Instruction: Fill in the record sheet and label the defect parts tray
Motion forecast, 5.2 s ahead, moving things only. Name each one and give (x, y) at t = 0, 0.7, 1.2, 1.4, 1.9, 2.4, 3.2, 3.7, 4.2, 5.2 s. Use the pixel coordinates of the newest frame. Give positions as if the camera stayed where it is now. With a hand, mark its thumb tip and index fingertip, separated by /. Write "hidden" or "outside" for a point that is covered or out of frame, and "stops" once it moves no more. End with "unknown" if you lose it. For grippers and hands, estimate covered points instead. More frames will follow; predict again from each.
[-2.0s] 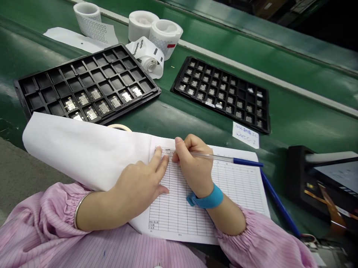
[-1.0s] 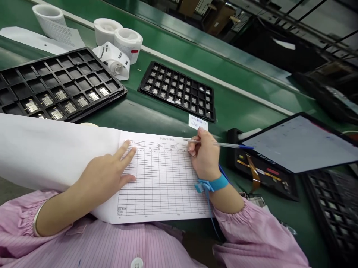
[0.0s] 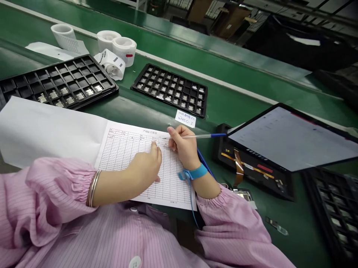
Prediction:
left hand: (160, 179)/(159, 148) (168, 172)/(166, 149) (169, 171)/(165, 147) stops

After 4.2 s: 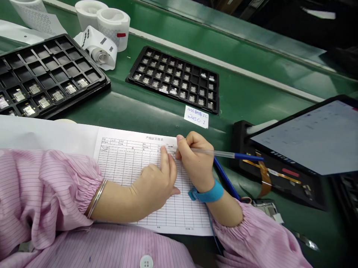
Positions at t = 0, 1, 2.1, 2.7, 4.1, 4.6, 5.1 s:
clear ballpoint pen with blue end: (216, 153) (219, 153) stops
right hand: (179, 137)/(188, 153) (181, 136)/(190, 153) (182, 137)/(191, 154) (182, 138)/(192, 154) (186, 137)/(195, 153) stops

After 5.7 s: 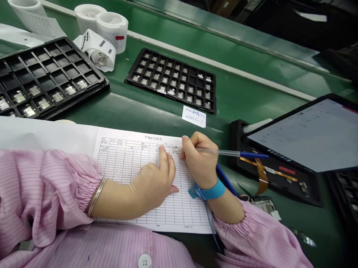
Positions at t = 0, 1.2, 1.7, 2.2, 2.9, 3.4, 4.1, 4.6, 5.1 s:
clear ballpoint pen with blue end: (220, 152) (222, 152) (223, 152) (224, 153) (240, 155) (238, 154) (212, 144) (213, 146) (213, 146)
right hand: (184, 137)/(193, 153) (186, 137)/(195, 153) (187, 138)/(196, 153) (187, 137)/(196, 153) (198, 137)/(210, 153) (201, 139)/(210, 155) (175, 133)/(188, 145) (179, 133)/(188, 148) (181, 134)/(189, 149)

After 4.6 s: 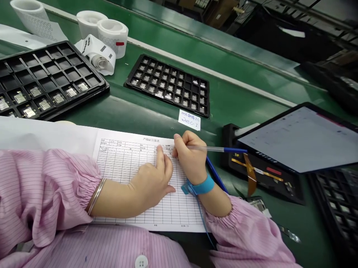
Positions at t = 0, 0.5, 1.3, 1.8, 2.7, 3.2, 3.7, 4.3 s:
clear ballpoint pen with blue end: (207, 148) (208, 148) (214, 148) (209, 149) (216, 150) (214, 150) (220, 151) (219, 151)
right hand: (176, 136)/(184, 150) (177, 137)/(185, 151) (181, 136)/(190, 150) (177, 137)/(186, 151) (182, 137)/(190, 151) (182, 137)/(190, 150) (187, 137)/(195, 151) (187, 137)/(195, 152)

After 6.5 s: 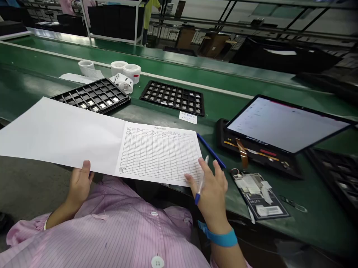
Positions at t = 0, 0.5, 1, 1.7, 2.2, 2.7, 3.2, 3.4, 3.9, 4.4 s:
clear ballpoint pen with blue end: (202, 181) (199, 180) (217, 190) (262, 217) (253, 232) (227, 233) (208, 224) (209, 201) (187, 178) (192, 168)
white record sheet pad: (160, 154) (159, 154) (171, 152) (162, 154) stops
small blue pen cap: hidden hidden hidden (125, 169) (156, 169) (168, 174) (168, 201) (125, 156) hidden hidden
left hand: (89, 157)/(95, 171) (109, 163)/(108, 158) (131, 175)/(139, 163) (129, 171)/(138, 159) (164, 166)/(167, 170) (169, 174)/(173, 171) (167, 203)/(175, 200) (129, 160)/(133, 161) (125, 138)/(131, 130) (129, 147)/(131, 138)

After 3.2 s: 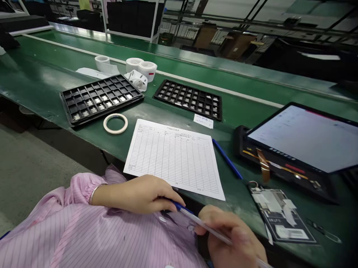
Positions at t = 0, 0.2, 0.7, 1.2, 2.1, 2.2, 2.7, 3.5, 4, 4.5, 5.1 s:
clear ballpoint pen with blue end: (227, 240) (226, 213) (199, 185) (206, 176) (156, 126) (160, 124) (162, 125) (167, 130) stops
white record sheet pad: (174, 158) (174, 158) (173, 156) (171, 155) (178, 151) stops
small blue pen cap: (180, 207) (136, 155) hidden hidden hidden hidden hidden hidden hidden hidden hidden
left hand: (178, 209)/(187, 207) (141, 159)/(144, 160) (137, 136)/(143, 129) (140, 146)/(142, 137) (141, 151)/(142, 144) (142, 152)/(142, 145) (135, 144)/(134, 126) (142, 148)/(142, 142) (142, 147)/(142, 142) (142, 147)/(142, 142) (141, 149)/(142, 145)
right hand: (243, 228)/(211, 224) (214, 200)/(208, 182) (179, 186)/(192, 166) (187, 183)/(194, 159) (161, 108)/(151, 125) (168, 109)/(152, 123) (157, 117)/(152, 122) (147, 127)/(153, 136) stops

